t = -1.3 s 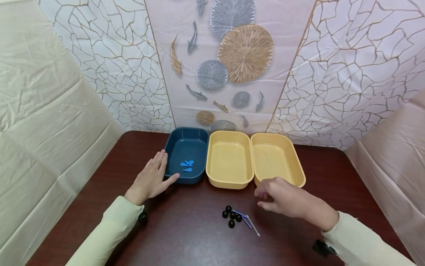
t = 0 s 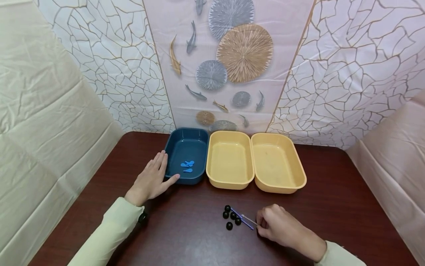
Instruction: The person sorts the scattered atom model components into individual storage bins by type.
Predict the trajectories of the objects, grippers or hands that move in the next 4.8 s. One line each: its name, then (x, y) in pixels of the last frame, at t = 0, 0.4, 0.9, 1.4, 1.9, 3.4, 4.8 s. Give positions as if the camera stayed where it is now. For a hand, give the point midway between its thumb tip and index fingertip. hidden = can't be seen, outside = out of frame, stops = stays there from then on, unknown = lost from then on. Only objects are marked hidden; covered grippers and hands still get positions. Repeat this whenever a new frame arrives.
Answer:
long white bond stick: (250, 220) (254, 214) (257, 198) (256, 181) (248, 163) (224, 160) (221, 154)
right hand: (262, 227) (267, 218) (271, 203) (268, 185) (258, 167) (234, 156) (258, 200)

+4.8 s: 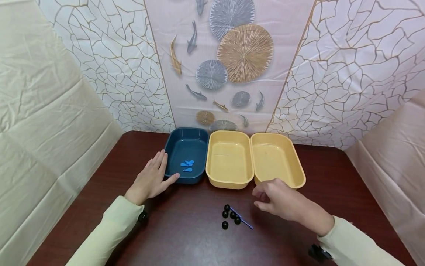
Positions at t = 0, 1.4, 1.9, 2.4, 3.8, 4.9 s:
short purple bond stick: (247, 224) (246, 222) (251, 214) (252, 200) (236, 157) (229, 157)
right hand: (257, 199) (256, 225) (262, 217) (262, 204) (245, 160) (240, 157)

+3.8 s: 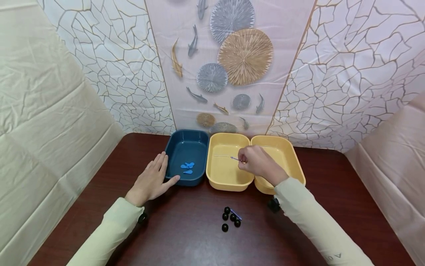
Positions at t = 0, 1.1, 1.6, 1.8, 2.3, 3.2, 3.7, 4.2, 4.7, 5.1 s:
short purple bond stick: (236, 214) (236, 214) (236, 214) (236, 214) (236, 214) (235, 213) (232, 207) (231, 207) (231, 205) (234, 204)
right hand: (245, 162) (240, 159) (247, 174) (250, 182) (249, 205) (244, 216) (242, 210) (243, 207) (241, 207) (244, 205)

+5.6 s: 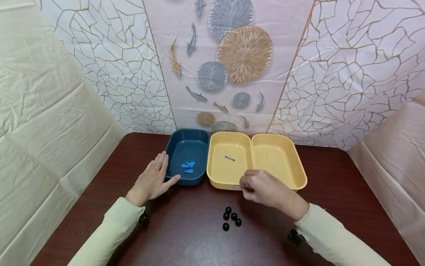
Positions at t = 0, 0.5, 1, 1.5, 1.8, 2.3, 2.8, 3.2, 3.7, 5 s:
short purple bond stick: (237, 187) (234, 166) (229, 160) stops
black atom ball: (238, 222) (238, 222) (238, 222) (238, 222) (238, 222) (238, 222) (238, 222) (238, 222) (238, 221) (269, 182)
right hand: (249, 189) (245, 168) (237, 161) (234, 159) (238, 161) (245, 179) (249, 202) (246, 220) (243, 223) (272, 183)

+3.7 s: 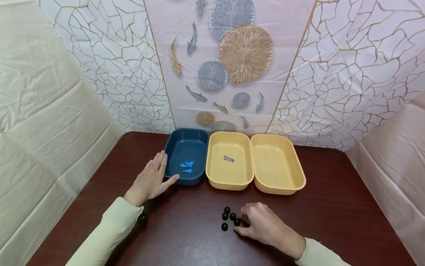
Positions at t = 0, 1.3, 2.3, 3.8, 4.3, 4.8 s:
black atom ball: (237, 222) (268, 183) (276, 159) hidden (284, 160) (284, 160)
right hand: (242, 224) (272, 184) (279, 161) (282, 166) (261, 187) (244, 206)

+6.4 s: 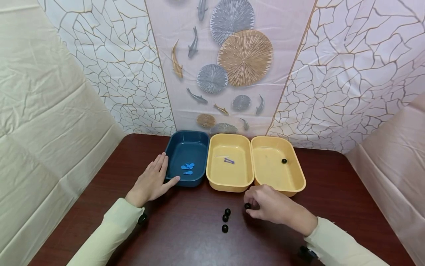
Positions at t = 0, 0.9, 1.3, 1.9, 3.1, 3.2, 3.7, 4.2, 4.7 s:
black atom ball: (248, 206) (272, 175) (277, 165) (274, 162) hidden hidden hidden (290, 184) (290, 184)
right hand: (251, 207) (275, 177) (280, 167) (276, 163) (280, 157) (279, 158) (263, 174) (244, 195) (234, 208)

